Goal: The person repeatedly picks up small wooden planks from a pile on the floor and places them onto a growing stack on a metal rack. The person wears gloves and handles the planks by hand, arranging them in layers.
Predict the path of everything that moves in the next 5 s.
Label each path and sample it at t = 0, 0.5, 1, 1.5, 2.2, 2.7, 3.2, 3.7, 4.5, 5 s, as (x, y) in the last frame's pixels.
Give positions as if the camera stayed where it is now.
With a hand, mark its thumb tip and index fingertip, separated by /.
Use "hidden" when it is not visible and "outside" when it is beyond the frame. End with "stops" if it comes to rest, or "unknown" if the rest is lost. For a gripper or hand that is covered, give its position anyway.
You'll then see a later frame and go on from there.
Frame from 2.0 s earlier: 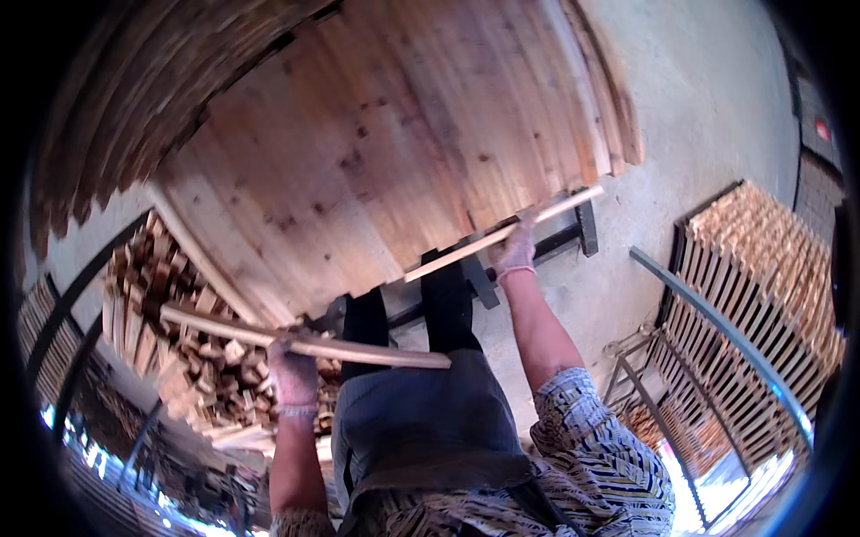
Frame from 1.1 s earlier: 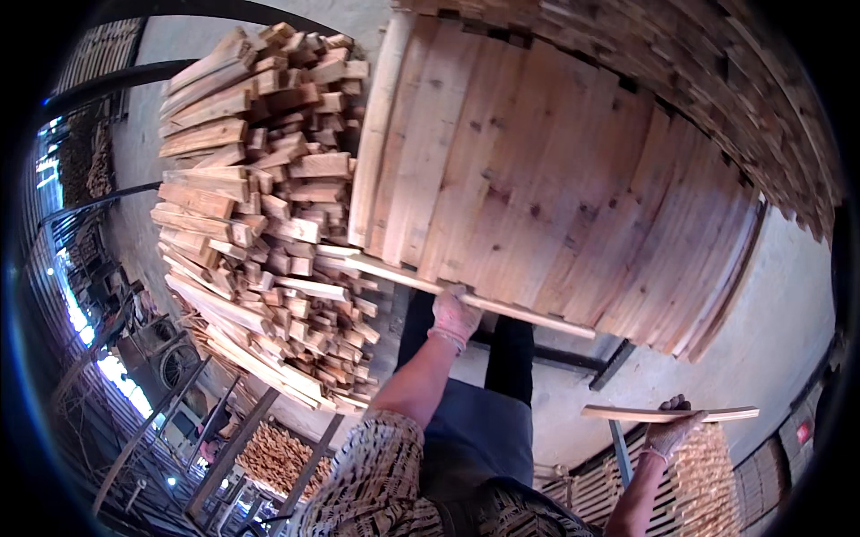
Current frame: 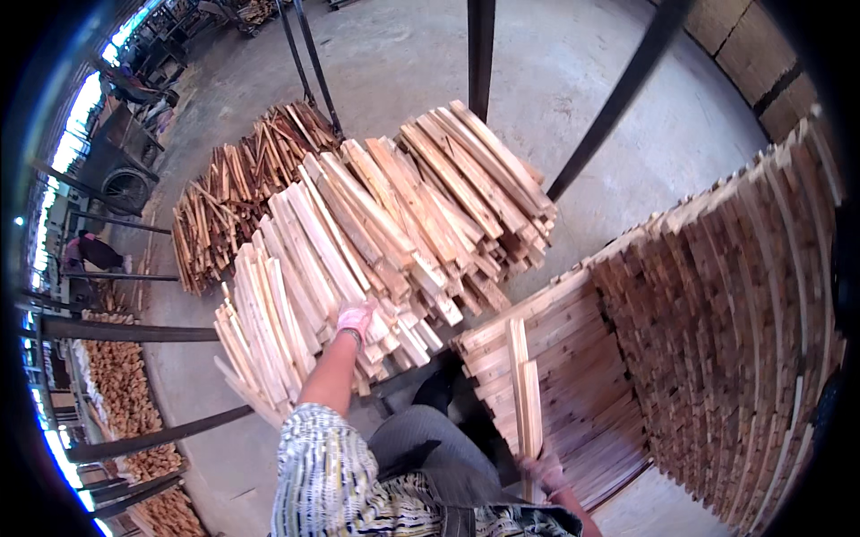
long narrow wooden plank: (520, 409) (524, 389) (522, 326) (557, 400) (602, 413) (589, 465) (615, 447) (618, 420) (629, 427) (629, 427)
thin wooden slat: (533, 430) (533, 409) (537, 360) (585, 419) (616, 434) (593, 484) (626, 472) (632, 443) (639, 446) (639, 446)
pair of long pale planks: (329, 262) (326, 259) (436, 250) (612, 316) (615, 333) (600, 347) (597, 337) (590, 328) (607, 338) (607, 338)
left hand: (374, 302)/(347, 308) (369, 307)/(364, 311) (482, 415)/(484, 377) (583, 427)/(589, 406) (598, 372)/(602, 355) (599, 348)/(605, 347) (597, 332)/(605, 328) (585, 318)/(600, 316) (556, 375)/(571, 357) (414, 233)/(388, 211)
right hand: (521, 459)/(531, 442) (508, 448)/(525, 433) (519, 412)/(536, 382) (573, 427)/(594, 404) (603, 444)/(619, 430) (583, 489)/(595, 482) (616, 460)/(619, 456) (627, 433)/(628, 432) (539, 461)/(550, 447) (529, 237)/(545, 211)

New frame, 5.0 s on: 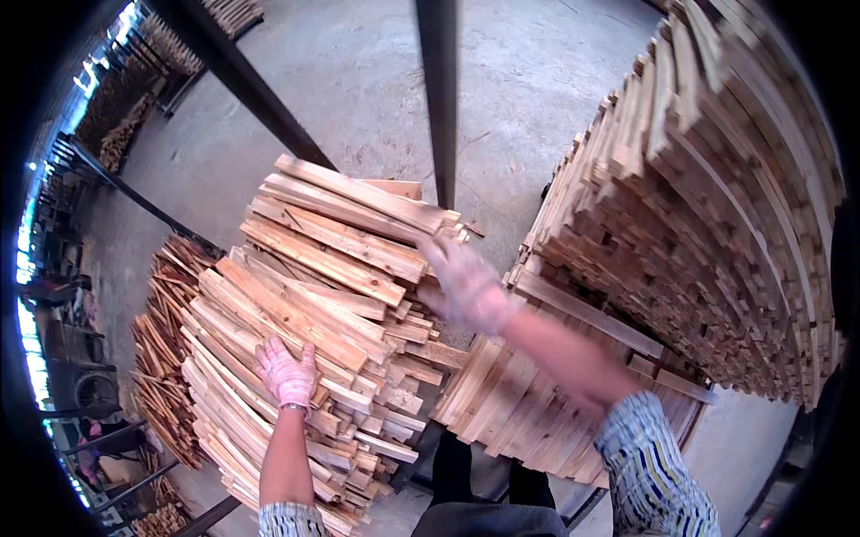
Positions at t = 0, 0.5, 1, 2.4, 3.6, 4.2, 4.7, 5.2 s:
small bunch of light planks: (360, 208) (332, 207) (335, 286) (371, 428) (565, 467) (582, 453) (511, 438) (505, 440)
small bunch of narrow planks: (365, 191) (338, 188) (332, 243) (375, 411) (624, 491) (658, 455) (620, 479) (635, 484)
left hand: (309, 347)/(271, 337) (321, 352)/(280, 340) (321, 350)/(282, 334) (396, 445)/(399, 429) (576, 466)/(590, 444) (555, 462)/(562, 440) (520, 442)/(523, 434) (509, 439)/(517, 426)
right hand: (430, 291)/(431, 246) (427, 241)/(424, 194) (417, 368)/(411, 357) (395, 432)/(395, 423) (574, 473)/(600, 437) (637, 479)/(648, 462) (617, 508)/(629, 493) (630, 488)/(631, 480)

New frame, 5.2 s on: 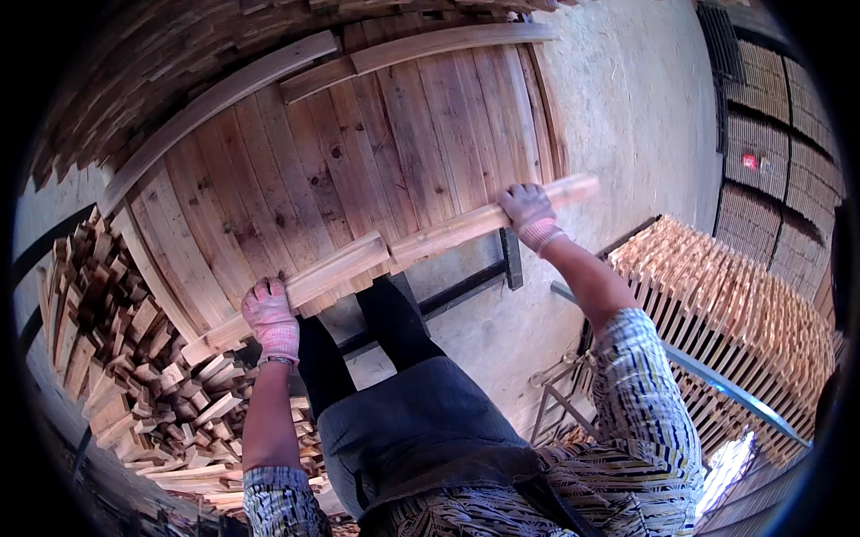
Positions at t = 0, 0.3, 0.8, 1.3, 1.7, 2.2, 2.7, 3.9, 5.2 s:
small bunch of narrow planks: (490, 217) (479, 217) (490, 210) (459, 217) (477, 208) stops
bundle of four wooden planks: hidden hidden hidden hidden (208, 444) (208, 444) (202, 438) (220, 447) (193, 464)
left hand: (278, 300)/(272, 280) (275, 310)/(269, 281) (286, 310)/(271, 278) (292, 299)/(281, 273) (254, 405)/(228, 406) (217, 458)/(242, 460) (215, 450)/(244, 458) (244, 459)/(246, 438) (220, 509)/(212, 489)
right hand: (509, 211)/(503, 200) (491, 210)/(487, 200) (490, 210)/(487, 199) (484, 221)/(471, 185) (359, 372)/(361, 339) (200, 442)/(185, 404) (221, 442)/(223, 417) (237, 483)/(233, 437) (240, 501)/(209, 465)

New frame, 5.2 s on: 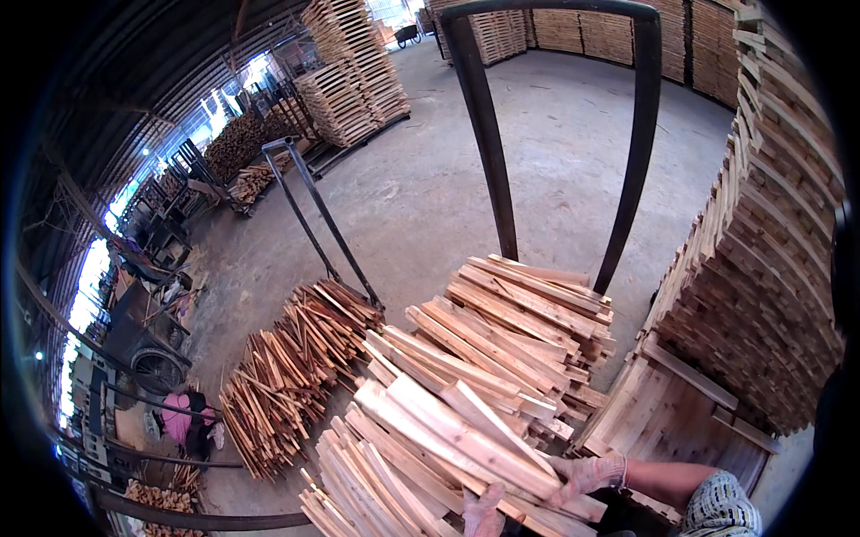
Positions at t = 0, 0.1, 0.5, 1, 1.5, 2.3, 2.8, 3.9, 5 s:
bundle of four wooden planks: (473, 446) (476, 437) (581, 376) (663, 426) (693, 385) (644, 415) (648, 420) (632, 413) (615, 407)
left hand: (499, 485)/(497, 473) (527, 486)/(512, 462) (612, 471)/(614, 449) (699, 426)/(697, 403) (716, 417)/(698, 398) (645, 419)/(629, 395) (634, 419)/(624, 391) (612, 392)/(599, 381) (622, 397)/(607, 388)
right hand: (543, 504)/(529, 469) (543, 500)/(536, 457) (644, 470)/(655, 415) (682, 435)/(693, 405) (715, 425)/(709, 406) (676, 424)/(684, 426) (687, 441)/(696, 442) (648, 417)/(660, 423) (619, 407)/(637, 407)

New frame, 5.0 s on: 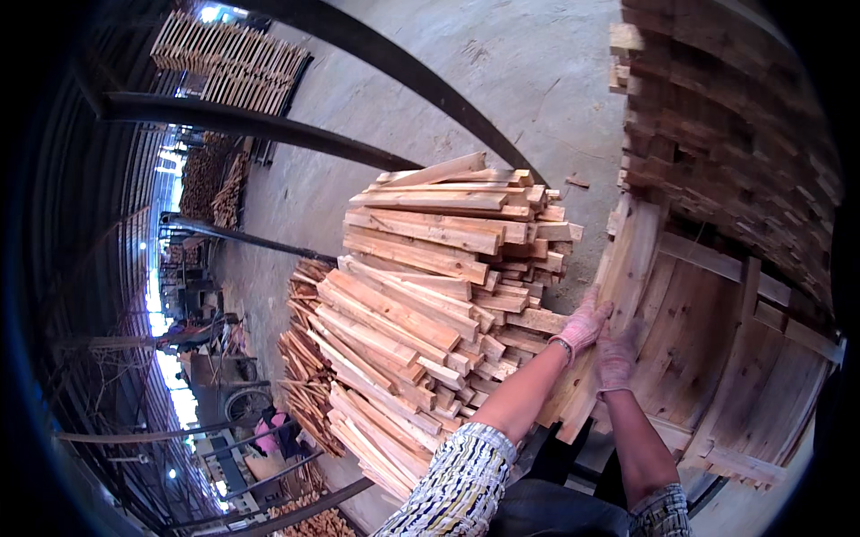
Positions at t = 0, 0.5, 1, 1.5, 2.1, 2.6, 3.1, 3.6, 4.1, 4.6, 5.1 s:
bundle of tan wooden planks: hidden hidden hidden hidden hidden hidden (390, 340) (400, 334) (385, 342) (396, 348) (399, 356)
left hand: (610, 304)/(593, 286) (596, 301)/(587, 286) (596, 294)/(585, 280) (595, 290)/(583, 276) (614, 298)/(587, 272) (469, 434)/(457, 424) (406, 367)/(429, 362) (412, 370)/(430, 365) (386, 372)/(415, 366) (421, 367)/(434, 371) (405, 385)/(430, 384)
right hand: (605, 323)/(640, 313) (682, 371)/(703, 360) (682, 359)/(706, 350) (619, 321)/(647, 307) (633, 343)/(656, 325) (555, 484)/(571, 453) (414, 391)/(431, 354) (425, 385)/(443, 353) (421, 396)/(441, 360) (416, 390)/(430, 361) (414, 388)/(437, 366)

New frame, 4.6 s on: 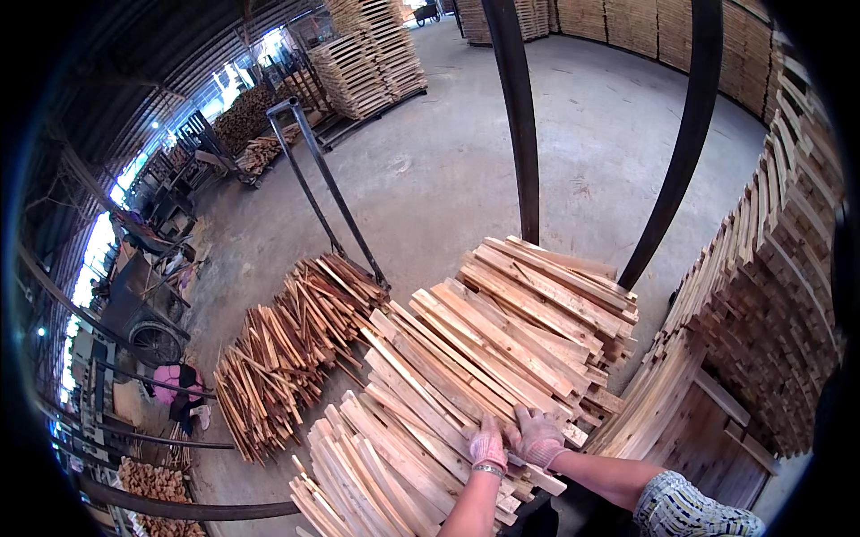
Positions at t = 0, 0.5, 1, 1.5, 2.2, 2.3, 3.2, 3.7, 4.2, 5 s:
bundle of tan wooden planks: (464, 389) (474, 397) (497, 432) (503, 451) (531, 456) (539, 444) (690, 439) (722, 427) (685, 453) (692, 454)
left hand: (487, 415)/(479, 425) (484, 424)/(493, 432) (521, 465)/(525, 472) (515, 456)/(524, 452) (546, 481)/(523, 464) (563, 490)/(538, 472) (702, 457)/(701, 440) (728, 468)/(721, 450) (689, 452)/(683, 451) (684, 454)/(682, 423)
right hand: (510, 429)/(525, 408) (506, 427)/(523, 415) (567, 470)/(559, 467) (519, 460)/(534, 437) (572, 500)/(568, 446) (601, 509)/(588, 447) (716, 464)/(730, 432) (734, 469)/(726, 456) (703, 456)/(704, 460) (708, 477)/(724, 473)

